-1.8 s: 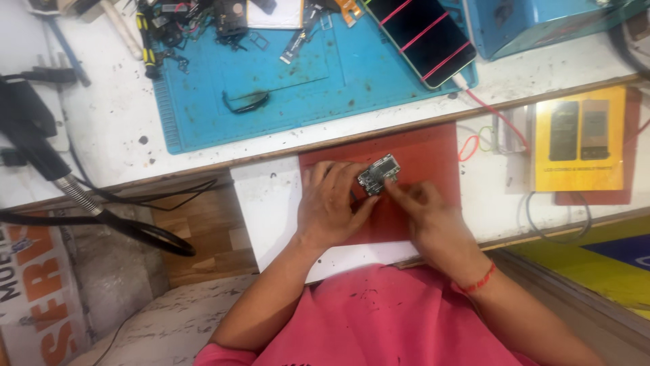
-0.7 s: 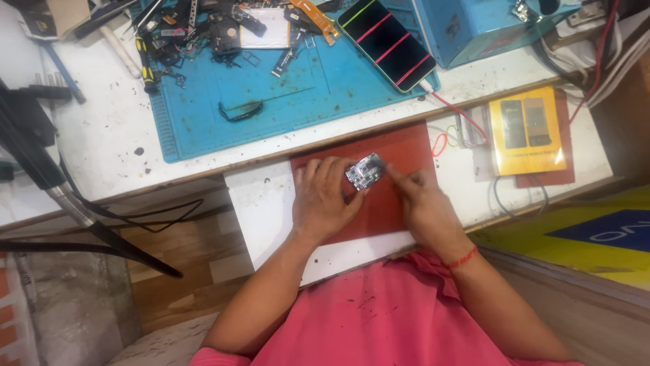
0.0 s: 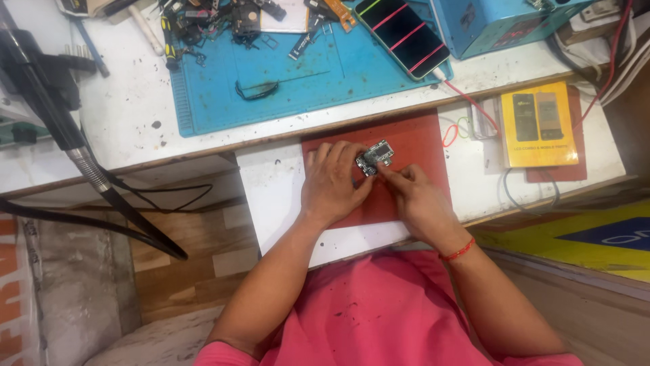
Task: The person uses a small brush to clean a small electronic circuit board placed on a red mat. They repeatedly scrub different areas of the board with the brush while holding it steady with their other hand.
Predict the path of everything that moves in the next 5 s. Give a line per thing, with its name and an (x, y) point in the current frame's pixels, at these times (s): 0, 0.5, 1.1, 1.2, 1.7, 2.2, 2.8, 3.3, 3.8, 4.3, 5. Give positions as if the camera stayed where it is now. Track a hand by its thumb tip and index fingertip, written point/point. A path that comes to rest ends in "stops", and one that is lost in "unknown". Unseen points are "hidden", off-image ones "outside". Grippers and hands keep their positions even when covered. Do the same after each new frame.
small circuit board: (375, 159) (377, 158) (382, 151) (387, 151) (397, 154) (391, 149) (385, 152) (380, 151) (375, 149) (375, 148) (381, 162)
small purple-handled brush: (373, 163) (389, 146) (382, 160) (380, 162) (390, 154) (384, 151) (383, 163) (376, 161) (377, 155) (379, 162) (388, 156)
left hand: (370, 181)/(362, 150) (373, 179)/(366, 150) (378, 175)/(363, 147) (381, 175)/(367, 148) (394, 179)/(374, 154) (391, 173)/(369, 149) (380, 169)/(366, 144) (374, 170)/(361, 148) (373, 171)/(361, 145) (373, 173)/(358, 143) (376, 177)/(361, 152)
right hand: (399, 187)/(384, 163) (415, 179)/(394, 155) (423, 183)/(392, 158) (423, 187)/(389, 163) (429, 168)/(401, 153) (418, 170)/(391, 151) (411, 186)/(394, 162) (407, 185)/(385, 160) (407, 183)/(386, 158) (404, 191)/(388, 162) (418, 186)/(395, 163)

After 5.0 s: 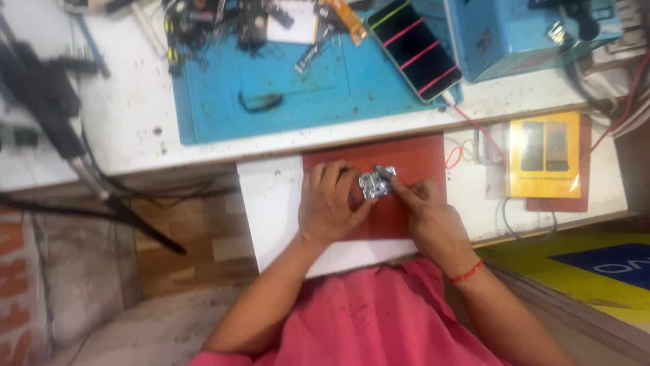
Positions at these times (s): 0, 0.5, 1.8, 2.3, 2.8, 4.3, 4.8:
small purple-handled brush: (385, 175) (382, 187) (381, 180) (370, 180) (375, 184) (383, 179) (383, 174)

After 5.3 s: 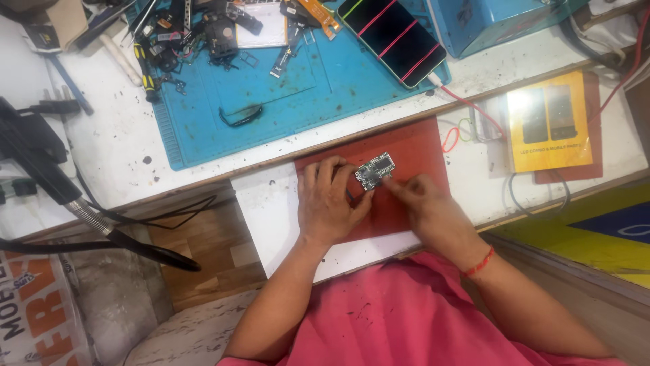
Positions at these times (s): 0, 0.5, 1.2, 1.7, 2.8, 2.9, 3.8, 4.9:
small purple-handled brush: (378, 178) (377, 177) (372, 182) (371, 184) (389, 165) (375, 183) (370, 183) (379, 173)

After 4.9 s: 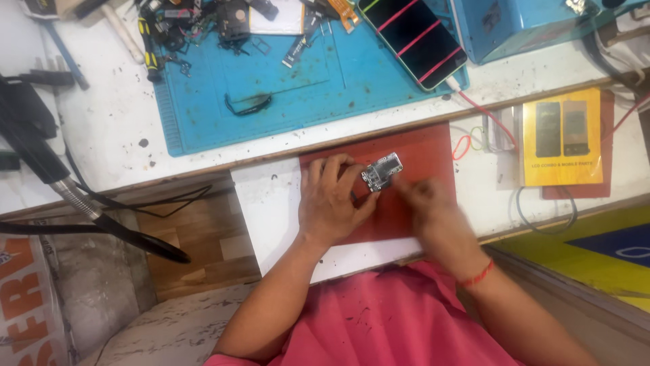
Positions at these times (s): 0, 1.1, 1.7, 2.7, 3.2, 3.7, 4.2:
small circuit board: (382, 172) (374, 182) (377, 177) (378, 185) (377, 184) (389, 181) (400, 183)
small purple-handled brush: (386, 174) (390, 168) (378, 185) (375, 191) (373, 191) (375, 185) (431, 184)
left hand: (373, 197)/(363, 167) (373, 214)/(354, 182) (379, 224)/(367, 192) (371, 206)/(359, 173) (369, 207)/(359, 167) (369, 205)/(359, 164) (392, 204)/(385, 164)
right hand: (418, 209)/(394, 180) (419, 213)/(393, 184) (419, 211)/(390, 184) (415, 212)/(385, 186) (408, 217)/(380, 194) (411, 213)/(383, 186) (445, 204)/(440, 180)

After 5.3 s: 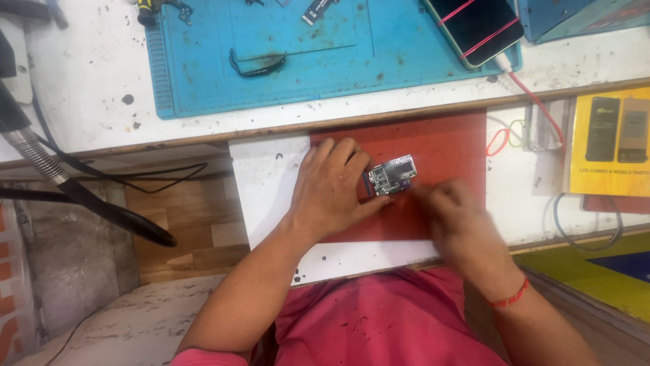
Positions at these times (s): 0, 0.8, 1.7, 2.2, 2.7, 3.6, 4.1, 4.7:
small purple-handled brush: (404, 184) (402, 178) (387, 188) (391, 187) (406, 175) (381, 184) (389, 175) (387, 181)
left hand: (383, 203)/(364, 171) (383, 200)/(363, 172) (381, 203)/(364, 172) (382, 205)/(366, 171) (384, 205)/(365, 172) (379, 202)/(369, 162) (380, 203)/(367, 147) (381, 200)/(370, 143)
right hand: (435, 215)/(414, 189) (434, 207)/(417, 185) (428, 223)/(401, 189) (430, 225)/(403, 190) (435, 217)/(409, 184) (423, 217)/(393, 186) (426, 220)/(397, 184) (427, 212)/(399, 180)

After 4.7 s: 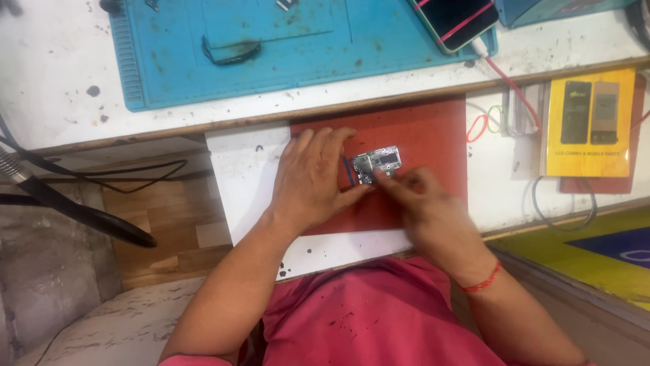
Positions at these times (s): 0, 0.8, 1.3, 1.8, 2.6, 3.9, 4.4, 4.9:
small purple-handled brush: (371, 169) (376, 161) (374, 161) (375, 155) (391, 166) (382, 154) (373, 165) (367, 176)
left hand: (365, 188)/(351, 131) (362, 187)/(349, 152) (363, 190)/(352, 145) (363, 187)/(352, 140) (367, 191)/(346, 161) (366, 190)/(347, 162) (361, 185)/(348, 156) (363, 185)/(345, 156)
right hand: (411, 198)/(383, 167) (412, 199)/(384, 168) (410, 200)/(380, 170) (407, 195)/(378, 164) (422, 201)/(400, 166) (410, 193)/(390, 160) (405, 200)/(381, 163) (413, 202)/(381, 171)

